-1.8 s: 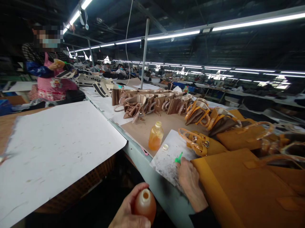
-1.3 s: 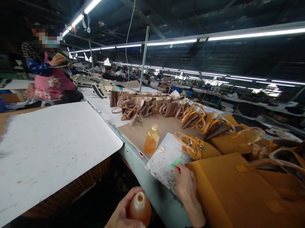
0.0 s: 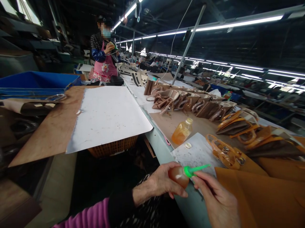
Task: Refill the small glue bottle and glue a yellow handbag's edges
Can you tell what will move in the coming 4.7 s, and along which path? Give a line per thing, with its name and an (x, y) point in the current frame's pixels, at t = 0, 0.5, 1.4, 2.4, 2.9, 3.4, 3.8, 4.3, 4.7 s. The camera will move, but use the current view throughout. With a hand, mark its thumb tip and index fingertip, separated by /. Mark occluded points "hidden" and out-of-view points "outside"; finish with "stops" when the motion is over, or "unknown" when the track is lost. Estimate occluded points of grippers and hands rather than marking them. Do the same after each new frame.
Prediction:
green nozzle cap: (193, 170) (191, 171) (196, 177) (192, 170) (191, 172) (193, 174) (193, 172) (188, 167) (191, 174)
left hand: (191, 201)/(185, 173) (189, 202)/(184, 175) (191, 210)/(186, 183) (187, 195)/(181, 172) (190, 199)/(183, 174) (190, 202)/(186, 182) (189, 198)/(184, 177) (185, 190)/(180, 169) unknown
right hand: (196, 179)/(193, 176) (193, 177)/(192, 177) (191, 182)/(186, 173) (184, 172)/(186, 179) (192, 177)/(193, 178) (192, 180)/(186, 174) (190, 177)/(187, 178) (183, 171)/(185, 175) (191, 179)/(185, 173)

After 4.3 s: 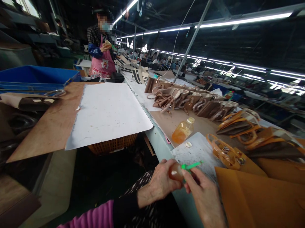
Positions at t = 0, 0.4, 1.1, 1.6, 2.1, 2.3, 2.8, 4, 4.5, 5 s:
small amber glue squeeze bottle: (176, 174) (178, 176) (181, 179) (183, 190) (181, 196) (180, 189) (179, 180) (180, 178) (177, 189) (175, 178)
green nozzle cap: (190, 167) (193, 174) (197, 171) (198, 174) (199, 181) (198, 179) (196, 177) (197, 175) (194, 183) (197, 182)
right hand: (185, 171)/(186, 174) (192, 179)/(186, 172) (189, 174)/(193, 184) (196, 182)/(193, 165) (195, 189)/(191, 188) (191, 183)/(188, 178) (190, 178)/(191, 182) (188, 176)/(188, 178) (187, 185)/(185, 178) (188, 181)/(187, 176)

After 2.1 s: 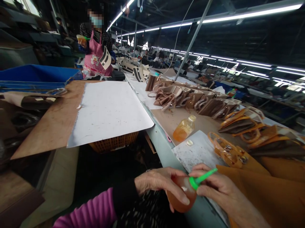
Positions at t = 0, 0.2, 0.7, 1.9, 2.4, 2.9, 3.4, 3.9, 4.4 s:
small amber glue squeeze bottle: (181, 193) (180, 187) (179, 178) (180, 176) (177, 186) (175, 176) (175, 179) (174, 186) (172, 182)
green nozzle cap: (200, 179) (199, 177) (196, 175) (197, 173) (194, 181) (197, 180) (197, 187) (196, 185) (194, 183)
left hand: (190, 210)/(193, 193) (193, 205)/(190, 186) (190, 199)/(185, 176) (192, 195)/(183, 166) (172, 163)/(187, 182) (166, 158)/(174, 165) (166, 160)/(172, 167) (170, 164)/(180, 179) (168, 163)/(175, 171)
right hand: (195, 187)/(191, 186) (191, 181)/(188, 176) (191, 176)/(191, 180) (188, 174)/(188, 175) (187, 183)/(185, 175) (188, 179)/(187, 173) (186, 187)/(185, 178) (190, 187)/(186, 180) (187, 184)/(186, 179)

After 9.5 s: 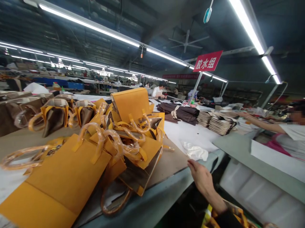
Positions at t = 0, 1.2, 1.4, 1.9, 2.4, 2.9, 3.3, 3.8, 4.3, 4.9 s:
white wiping cloth: (195, 151) outside outside outside outside hidden hidden hidden hidden hidden
right hand: (186, 163)/(187, 162) (121, 214)/(120, 216) outside outside outside outside outside unknown

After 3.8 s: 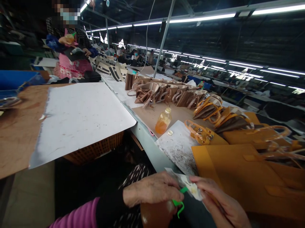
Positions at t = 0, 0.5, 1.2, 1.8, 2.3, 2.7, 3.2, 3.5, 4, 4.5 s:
small amber glue squeeze bottle: (156, 212) (152, 210) (150, 210) (148, 210) (153, 176) (149, 195) (149, 174) (150, 175) (140, 197) (147, 208)
green nozzle cap: (182, 192) (179, 188) (178, 192) (177, 199) (183, 197) (176, 188) (181, 195) (183, 202) (168, 180) (174, 184)
white wiping cloth: (188, 185) (187, 194) (186, 190) (183, 193) (197, 224) (186, 172) (197, 219) outside (199, 197) (175, 178)
left hand: (185, 200)/(177, 208) (179, 199)/(175, 203) (175, 204)/(167, 204) (176, 207)/(168, 208) (173, 194)/(173, 191) (173, 194)/(164, 197) (173, 195)/(167, 194) (171, 197)/(174, 190) (163, 186)/(156, 195) (171, 195)/(173, 202)
right hand: (205, 193)/(193, 190) (191, 188)/(185, 175) (189, 200)/(177, 181) (205, 207)/(182, 200) (191, 204)/(199, 208) (193, 195)/(183, 195) (192, 200)/(196, 213) (191, 211)/(201, 223) (209, 192)/(203, 178) (188, 188)/(184, 172)

